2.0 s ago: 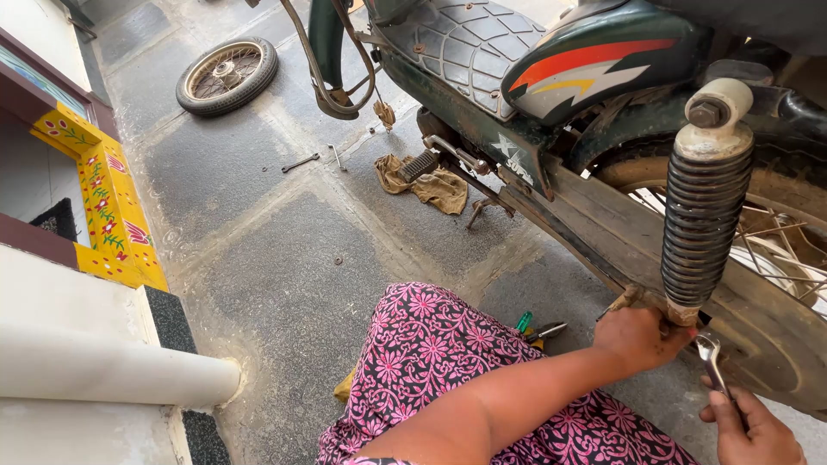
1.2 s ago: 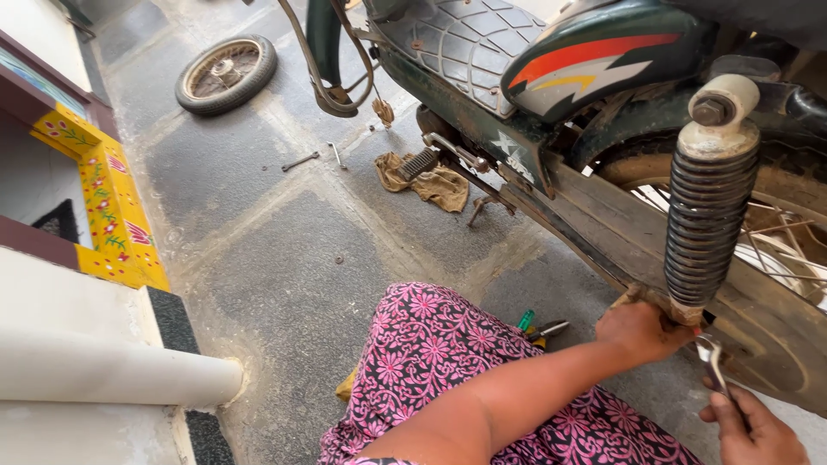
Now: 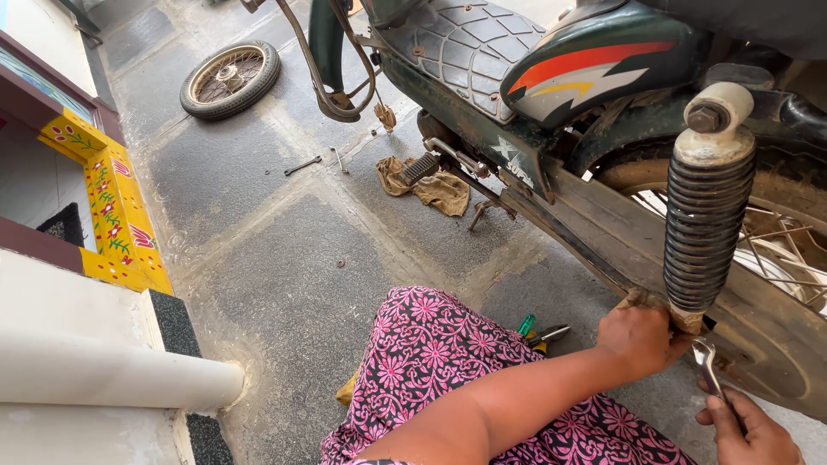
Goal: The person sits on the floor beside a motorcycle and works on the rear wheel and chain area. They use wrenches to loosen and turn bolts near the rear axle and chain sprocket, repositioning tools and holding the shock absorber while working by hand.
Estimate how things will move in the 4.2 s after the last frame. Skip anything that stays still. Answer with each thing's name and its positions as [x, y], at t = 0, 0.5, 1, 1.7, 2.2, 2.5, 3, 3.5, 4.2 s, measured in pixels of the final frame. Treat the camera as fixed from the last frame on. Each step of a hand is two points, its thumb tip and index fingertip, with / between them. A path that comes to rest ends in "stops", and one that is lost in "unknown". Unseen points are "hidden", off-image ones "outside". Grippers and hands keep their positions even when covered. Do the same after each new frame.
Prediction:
silver combination wrench: [717, 389] [713, 388] [711, 397] [725, 403] [733, 418] [730, 419] [707, 393] [679, 389] [679, 396]
left hand: [696, 343]/[658, 335] [689, 351]/[661, 339] [695, 357]/[659, 345] [690, 355]/[657, 334] [685, 357]/[652, 340] [656, 359]/[634, 338] [649, 369]/[654, 331] [622, 373]/[626, 333] [608, 327]/[604, 338]
right hand: [710, 402]/[710, 393] [709, 404]/[708, 395] [711, 410]/[708, 399] [724, 417]/[719, 404] [732, 432]/[728, 417] [731, 431]/[736, 421] [703, 405]/[711, 389] [676, 401]/[680, 388] [678, 405]/[686, 407]

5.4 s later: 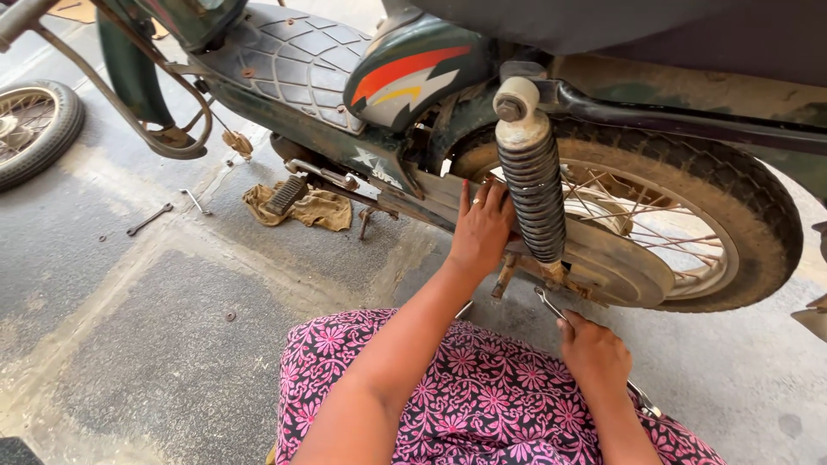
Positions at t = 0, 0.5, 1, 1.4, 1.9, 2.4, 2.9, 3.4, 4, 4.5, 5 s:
silver combination wrench: [558, 314] [558, 317] [539, 322] [534, 336] [527, 332] [529, 334] stops
left hand: [513, 233]/[513, 189] [504, 231]/[510, 192] [410, 213]/[405, 209] [399, 203]/[389, 203] [397, 200]/[390, 201] [394, 199]/[387, 202] [394, 199]/[382, 197] [395, 201]/[387, 205] [396, 199]/[394, 198] [404, 204]/[390, 201] [394, 202]/[390, 209]
right hand: [561, 322]/[564, 314] [559, 326]/[564, 317] [543, 331]/[546, 321] [538, 345]/[542, 335] [531, 340]/[537, 330] [534, 342]/[540, 334] [535, 345]/[541, 338] [537, 345]/[544, 339] stops

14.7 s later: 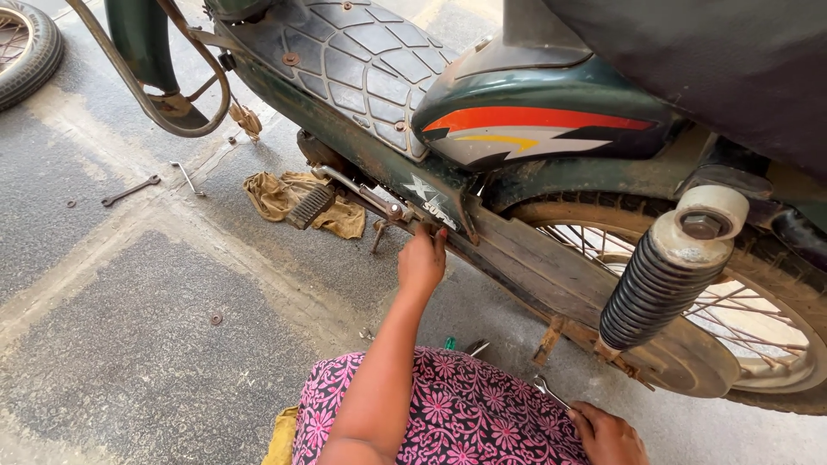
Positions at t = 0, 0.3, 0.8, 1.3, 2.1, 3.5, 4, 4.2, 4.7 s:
silver combination wrench: [561, 400] [561, 403] [562, 402] [562, 403] [558, 399] [542, 413] [544, 430] [546, 435] [543, 427]
small dark bolt: hidden hidden hidden hidden [422, 235] [240, 435] [240, 427] [245, 416] [252, 378]
left hand: [443, 230]/[432, 230] [440, 226]/[438, 235] [438, 224]/[423, 232] [446, 233]/[427, 232] [428, 230]/[438, 245] [251, 422]/[248, 420] [251, 414]/[247, 411] [255, 409]/[251, 405] [261, 369]/[248, 368]
right hand: [572, 413]/[572, 406] [572, 413]/[573, 407] [574, 412]/[574, 405] [573, 413]/[574, 407] [568, 409]/[568, 405] [553, 426]/[554, 413] [556, 440]/[558, 427] [556, 448]/[557, 436] [553, 441]/[554, 426]

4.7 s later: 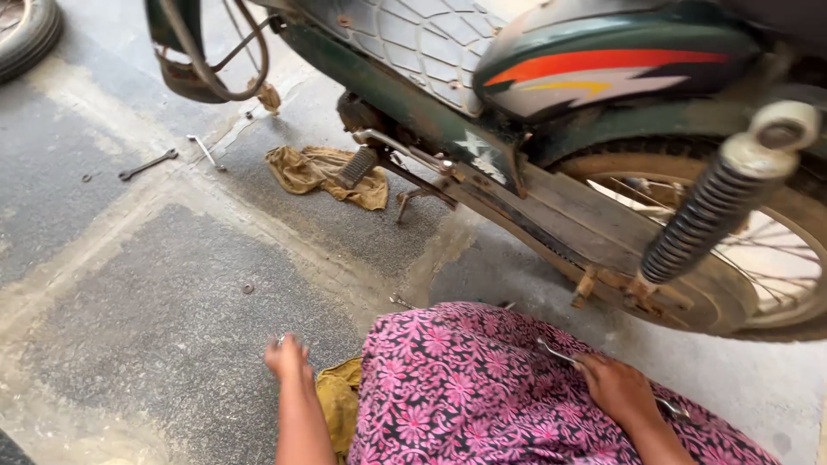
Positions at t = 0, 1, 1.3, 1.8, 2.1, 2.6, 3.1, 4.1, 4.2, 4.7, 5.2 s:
silver combination wrench: [569, 359] [684, 346] [708, 340] [740, 296] [738, 287] [742, 281] [746, 274] [739, 292] stops
left hand: [290, 332]/[275, 333] [507, 258]/[496, 244] [513, 257]/[502, 244] [505, 260]/[497, 248] [500, 262]/[493, 251] [506, 261]/[499, 252] [457, 218]/[447, 201] [441, 198]/[433, 192] [442, 197]/[435, 192] [444, 195]/[434, 192] [438, 204]/[432, 190]
right hand: [579, 370]/[577, 359] [687, 356]/[691, 353] [708, 349]/[714, 349] [722, 306]/[754, 287] [719, 299]/[752, 277] [715, 299]/[742, 287] [716, 293]/[746, 289] [716, 308]/[746, 302] [719, 312]/[745, 304] [715, 304]/[740, 294] [716, 308]/[737, 295]

